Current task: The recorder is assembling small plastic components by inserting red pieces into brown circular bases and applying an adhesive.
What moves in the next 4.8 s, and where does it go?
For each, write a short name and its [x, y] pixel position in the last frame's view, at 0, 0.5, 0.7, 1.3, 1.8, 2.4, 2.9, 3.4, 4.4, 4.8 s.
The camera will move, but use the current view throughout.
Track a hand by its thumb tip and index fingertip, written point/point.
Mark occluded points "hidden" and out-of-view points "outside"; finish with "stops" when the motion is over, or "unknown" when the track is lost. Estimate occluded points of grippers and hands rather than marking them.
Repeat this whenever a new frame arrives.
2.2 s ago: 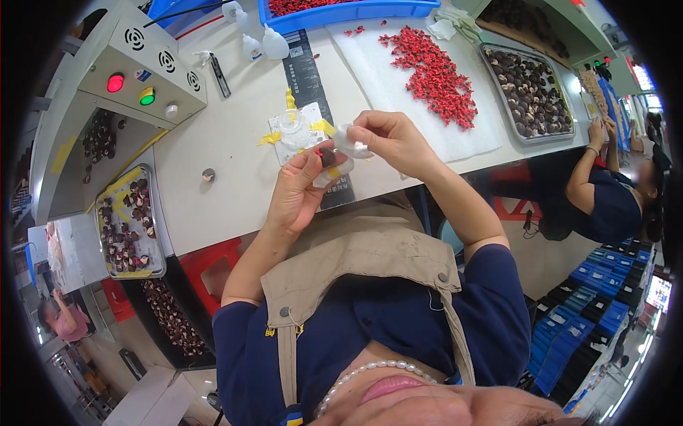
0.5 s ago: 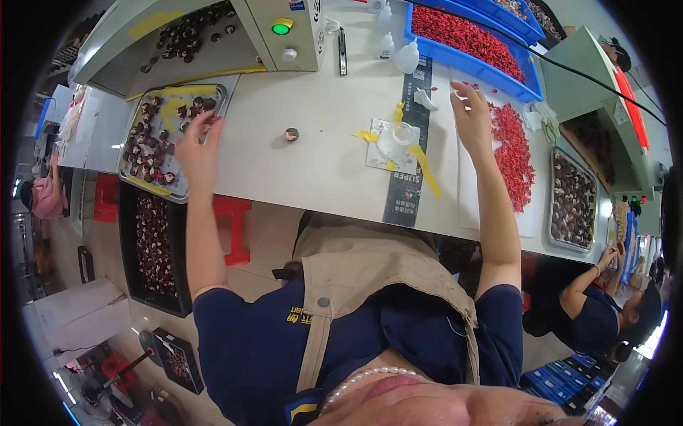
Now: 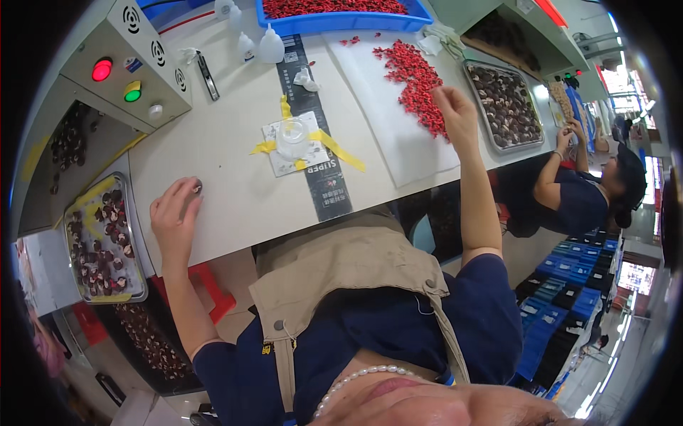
brown round base: [196, 186] [257, 190] [303, 180] [298, 183] [295, 188] [294, 186] [299, 174] [308, 173] [330, 172] [342, 169]
small red plastic piece: hidden hidden hidden [332, 123] [300, 118] [296, 120] [301, 122] [311, 169] [333, 174] [335, 166]
left hand: [194, 199]/[191, 183] [248, 197]/[248, 175] [286, 179]/[298, 161] [289, 186]/[295, 168] [288, 188]/[298, 171] [291, 189]/[299, 172] [293, 179]/[298, 159] [302, 177]/[304, 158] [330, 183]/[323, 160] [322, 169]/[335, 155]
right hand: [436, 92]/[432, 91] [408, 109]/[410, 106] [410, 107]/[412, 99] [339, 122]/[339, 120] [308, 118]/[315, 117] [306, 118]/[312, 117] [309, 121]/[316, 120] [316, 163]/[324, 162] [341, 166]/[349, 167] [339, 175]/[349, 157]

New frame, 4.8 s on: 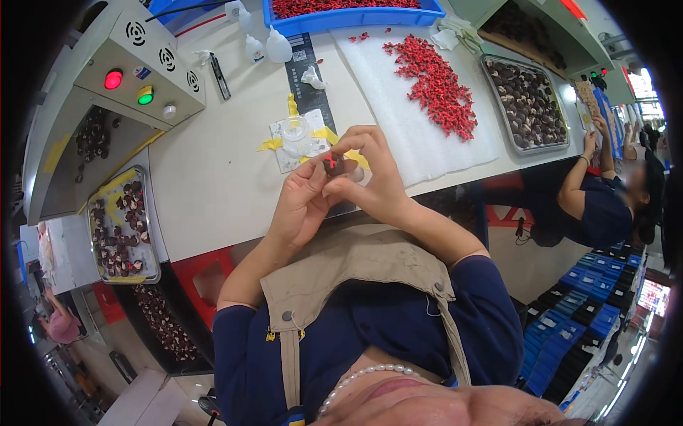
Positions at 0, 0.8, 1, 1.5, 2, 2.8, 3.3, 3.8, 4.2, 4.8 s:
brown round base: [334, 165] [283, 175] [198, 179] hidden hidden hidden hidden hidden hidden hidden
large white squeeze bottle: [277, 48] [277, 48] [277, 48] [286, 42] [326, 68] [378, 105] [388, 107] [387, 108] [378, 108] [339, 107]
small labeled glue bottle: [254, 49] [254, 49] [254, 49] [254, 49] [255, 50] [266, 123] [271, 123] [270, 122] [254, 124] [252, 52]
left hand: [318, 166]/[334, 151] [270, 173]/[291, 157] [190, 182]/[193, 168] [127, 201]/[120, 197] [266, 55]/[244, 40] [255, 130]/[262, 112] [249, 129]/[263, 113] [248, 127]/[262, 112] [254, 135]/[253, 116] [260, 55]/[242, 40]
right hand: [335, 172]/[344, 153] [318, 164]/[322, 121] [300, 53]/[314, 36] [279, 58]/[291, 44] [319, 80]/[328, 71] [374, 116]/[372, 99] [382, 121]/[382, 101] [381, 122]/[382, 101] [373, 121]/[372, 99] [346, 116]/[336, 97]

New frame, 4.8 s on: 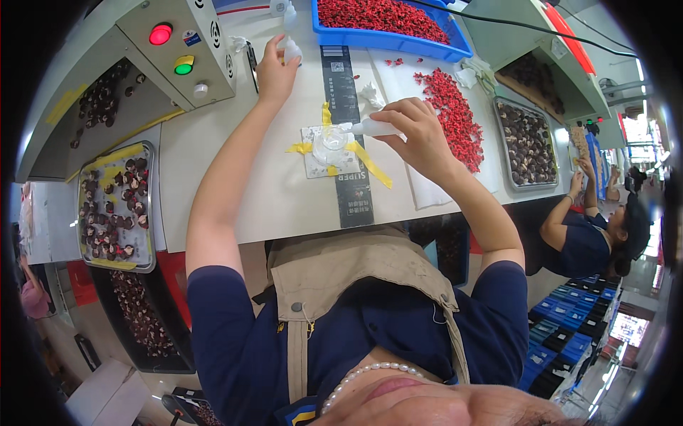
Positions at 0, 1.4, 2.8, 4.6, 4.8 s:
large white squeeze bottle: [380, 127] [376, 126] [323, 52] stops
left hand: [299, 58]/[284, 37] [272, 91]/[261, 71] [142, 78]/[124, 84] [193, 121]/[194, 122] [210, 155]/[199, 132]
right hand: [381, 135]/[377, 117] [386, 132]/[374, 116] [390, 85]/[394, 67] [209, 167]/[202, 129] [214, 178]/[200, 144]

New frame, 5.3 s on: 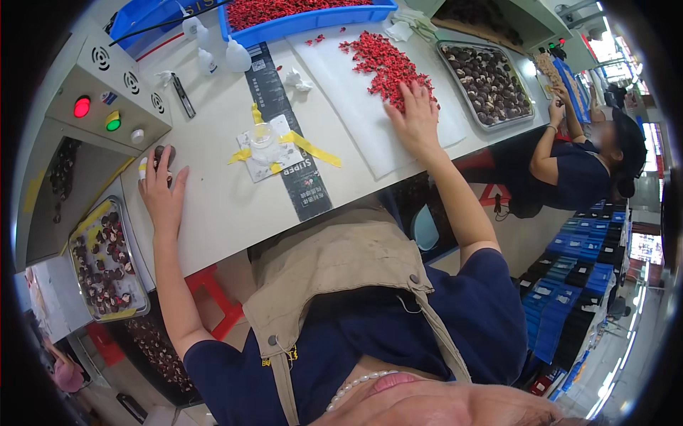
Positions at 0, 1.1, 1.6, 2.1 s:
handful of brown round bases: [164, 160] [158, 174] stops
brown round base: hidden [171, 150] [170, 144] [223, 168]
left hand: [184, 171]/[170, 148] [155, 186]/[150, 180] [174, 150]/[167, 130] [209, 177]/[215, 153]
right hand: [386, 107]/[403, 84] [348, 115]/[350, 110] [349, 103]/[350, 99] [346, 118]/[341, 114]

